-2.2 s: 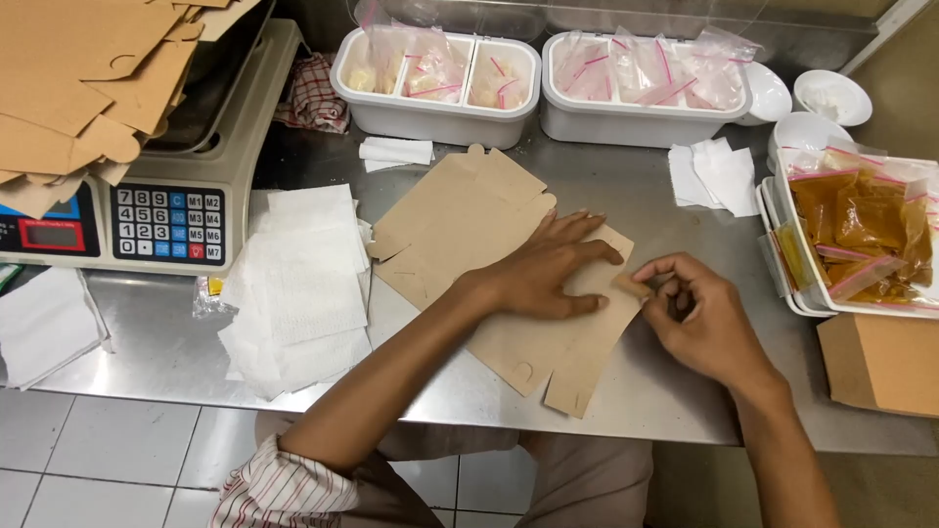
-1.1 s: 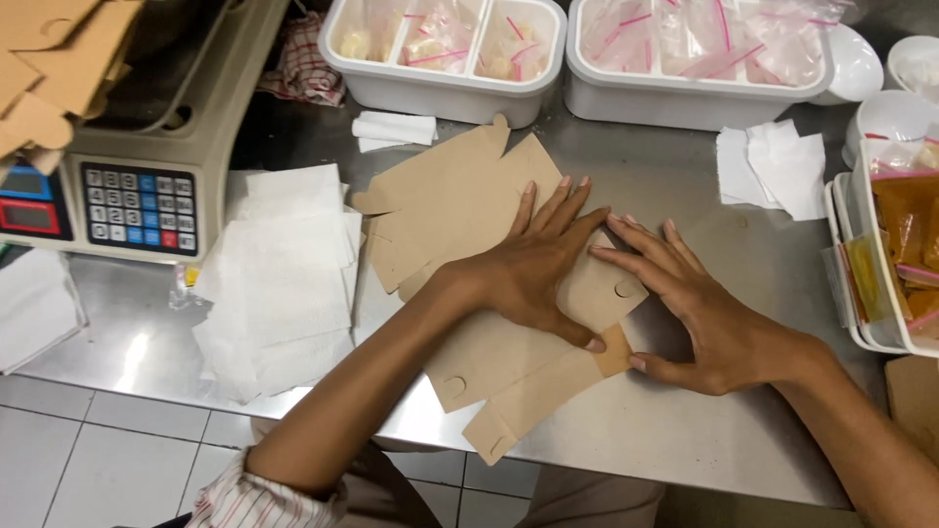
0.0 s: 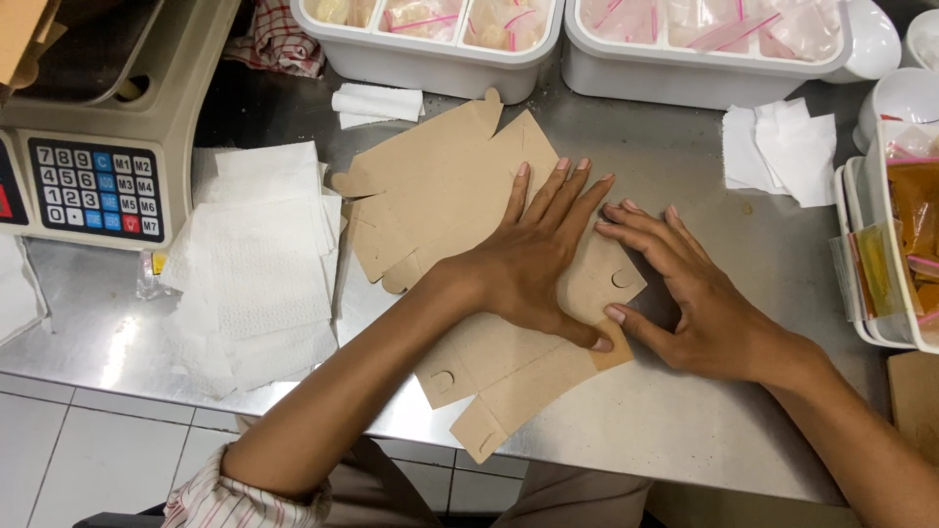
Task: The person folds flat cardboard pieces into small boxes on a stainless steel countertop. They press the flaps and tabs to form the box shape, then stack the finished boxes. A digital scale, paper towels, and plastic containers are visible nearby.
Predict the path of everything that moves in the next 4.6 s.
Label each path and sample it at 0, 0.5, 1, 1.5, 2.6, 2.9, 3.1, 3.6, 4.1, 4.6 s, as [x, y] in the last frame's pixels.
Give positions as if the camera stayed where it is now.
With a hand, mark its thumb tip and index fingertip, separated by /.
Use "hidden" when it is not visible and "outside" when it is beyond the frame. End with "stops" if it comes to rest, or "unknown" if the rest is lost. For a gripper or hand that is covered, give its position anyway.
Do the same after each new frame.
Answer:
right hand: [607, 315]/[598, 228] [617, 357]/[589, 242] [614, 328]/[591, 234] [608, 317]/[597, 228] [610, 328]/[591, 233] [613, 318]/[596, 231] [613, 315]/[595, 231] [624, 358]/[590, 240] [611, 329]/[591, 233] [610, 320]/[590, 235]

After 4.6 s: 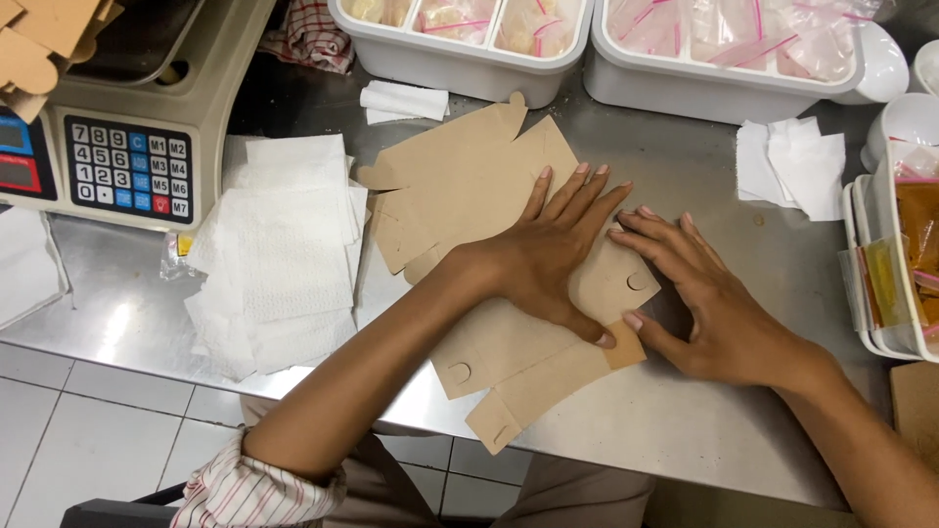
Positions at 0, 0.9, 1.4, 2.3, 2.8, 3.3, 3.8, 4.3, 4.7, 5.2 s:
flat brown cardboard box blank: [506, 264] [505, 267] [502, 271] [490, 263] stops
left hand: [610, 351]/[628, 189] [613, 335]/[660, 177] [446, 426]/[468, 344] [493, 422]/[440, 319] [484, 392]/[437, 312] [507, 427]/[441, 312] [499, 410]/[440, 310] [480, 379]/[442, 315] [482, 384]/[445, 316] [495, 406]/[450, 317]
right hand: [625, 320]/[609, 236] [620, 328]/[598, 259] [624, 345]/[542, 332] [568, 353]/[513, 357] [560, 387]/[516, 392] stops

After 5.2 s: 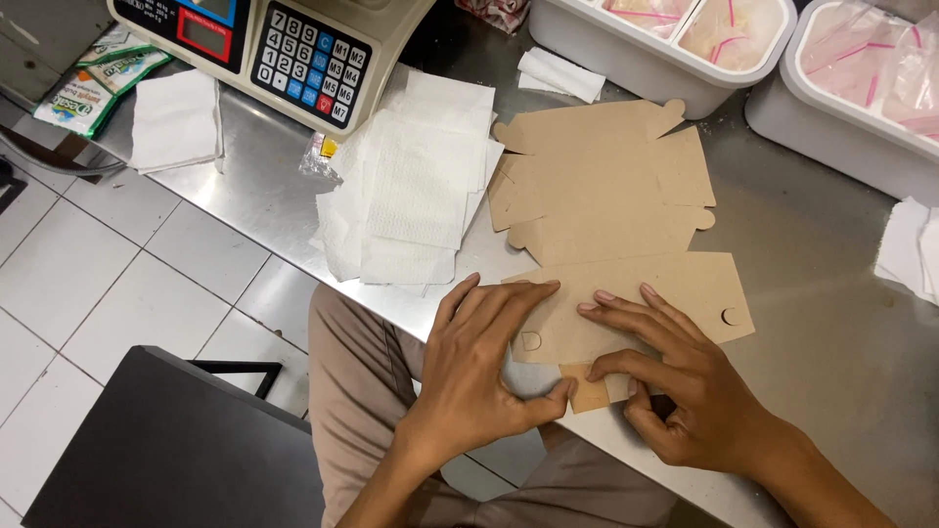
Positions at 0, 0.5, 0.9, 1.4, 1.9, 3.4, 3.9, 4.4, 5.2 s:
left hand: [574, 383]/[557, 288] [586, 407]/[565, 301] [588, 410]/[566, 303] [578, 392]/[565, 302] [572, 378]/[562, 303] [583, 397]/[567, 303] [585, 402]/[568, 305] [574, 388]/[570, 320] [584, 400]/[556, 368]
right hand: [636, 385]/[593, 381] [635, 381]/[593, 380] [633, 380]/[593, 380] [634, 382]/[595, 379] [634, 382]/[595, 379] [630, 382]/[592, 377] [629, 379]/[593, 377] [678, 371]/[642, 368] [766, 339]/[727, 347]

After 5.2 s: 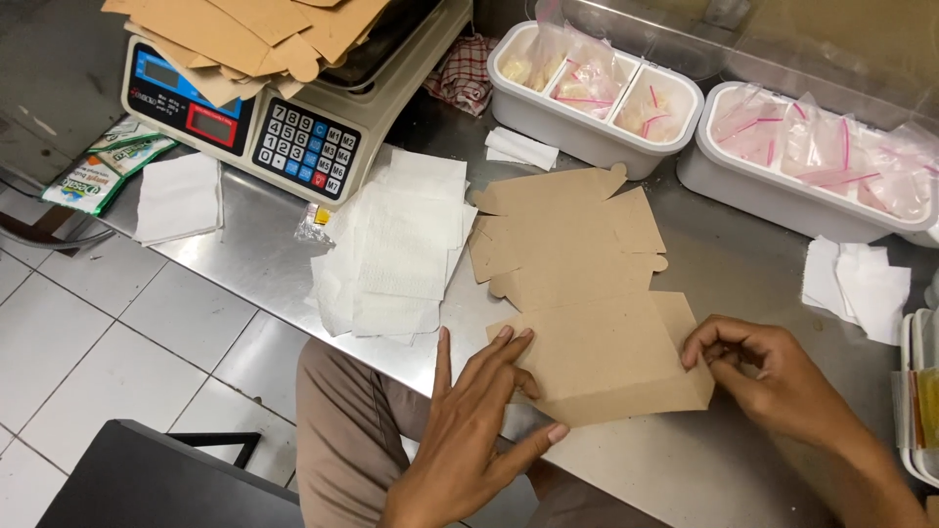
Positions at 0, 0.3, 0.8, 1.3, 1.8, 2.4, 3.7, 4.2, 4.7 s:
left hand: [562, 427]/[536, 401] [544, 392]/[525, 394] [535, 390]/[519, 386] [542, 387]/[525, 386] [635, 450]/[618, 389] [664, 438]/[638, 372] [662, 434]/[638, 366] [661, 433]/[636, 371] [625, 483]/[539, 333]
right hand: [720, 364]/[689, 374] [708, 366]/[674, 328] [690, 372]/[682, 356] [655, 374]/[684, 386] [645, 376]/[635, 364] [644, 370]/[633, 320] [637, 361]/[629, 304] [636, 344]/[631, 306] [611, 386]/[559, 373]

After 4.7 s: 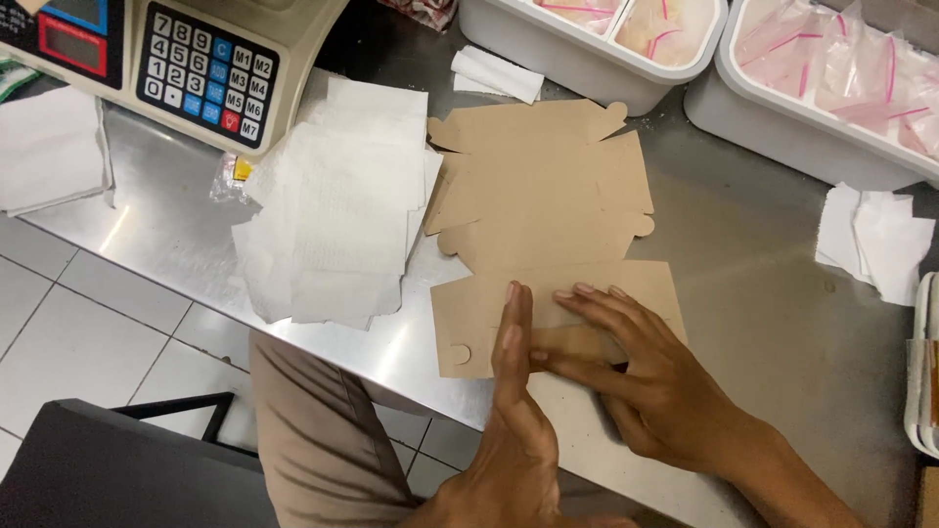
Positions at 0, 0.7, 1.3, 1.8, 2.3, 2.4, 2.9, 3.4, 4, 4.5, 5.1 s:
flat brown cardboard box blank: [549, 251] [551, 252] [547, 257] [549, 260] [551, 259] [550, 258] [552, 257] [556, 257] [548, 270] [544, 270] [535, 264]
left hand: [625, 527]/[516, 327] [493, 368]/[516, 275] [492, 338]/[508, 266] [486, 329]/[508, 274] [493, 370]/[522, 290] [492, 369]/[521, 290] [551, 433]/[518, 293] [466, 412]/[509, 401] [515, 419]/[534, 383] [602, 312]/[570, 284] [591, 319]/[572, 280]
right hand: [599, 368]/[540, 357] [578, 384]/[529, 353] [575, 387]/[529, 354] [576, 387]/[530, 354] [576, 385]/[532, 355] [575, 388]/[530, 356] [625, 359]/[625, 293] [696, 312]/[657, 285] [687, 298]/[672, 274] [646, 328]/[630, 281] [632, 334]/[666, 215]

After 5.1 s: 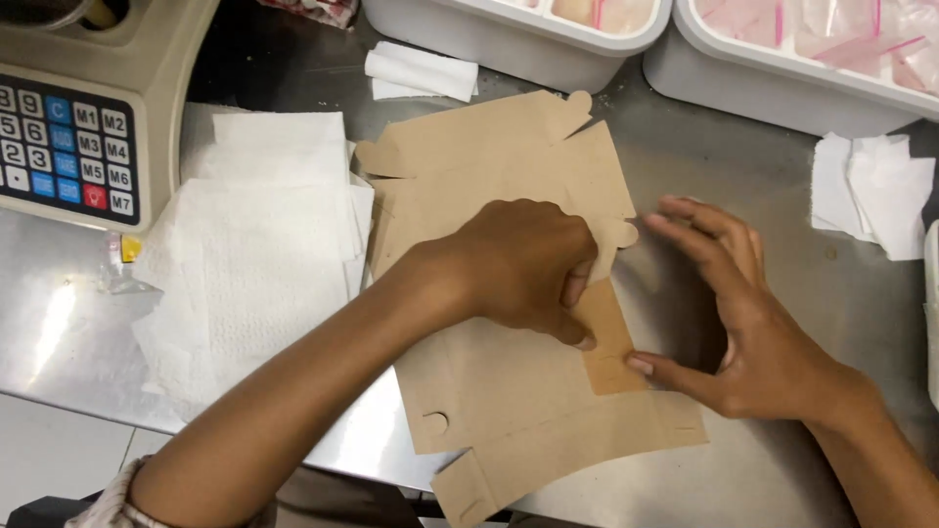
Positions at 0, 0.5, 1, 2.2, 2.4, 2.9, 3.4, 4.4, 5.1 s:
left hand: [581, 351]/[552, 310] [574, 340]/[559, 308] [588, 324]/[564, 301] [593, 323]/[582, 278] [593, 323]/[582, 278] [594, 321]/[581, 279] [592, 321]/[582, 279] [587, 322]/[578, 278] [577, 316]/[573, 281]
right hand: [630, 361]/[647, 222] [603, 299]/[623, 173] [617, 291]/[629, 190] [634, 326]/[638, 192] [628, 310]/[637, 190] [618, 284]/[641, 194] [625, 335]/[625, 203] [618, 297]/[636, 193] [403, 492]/[488, 441]

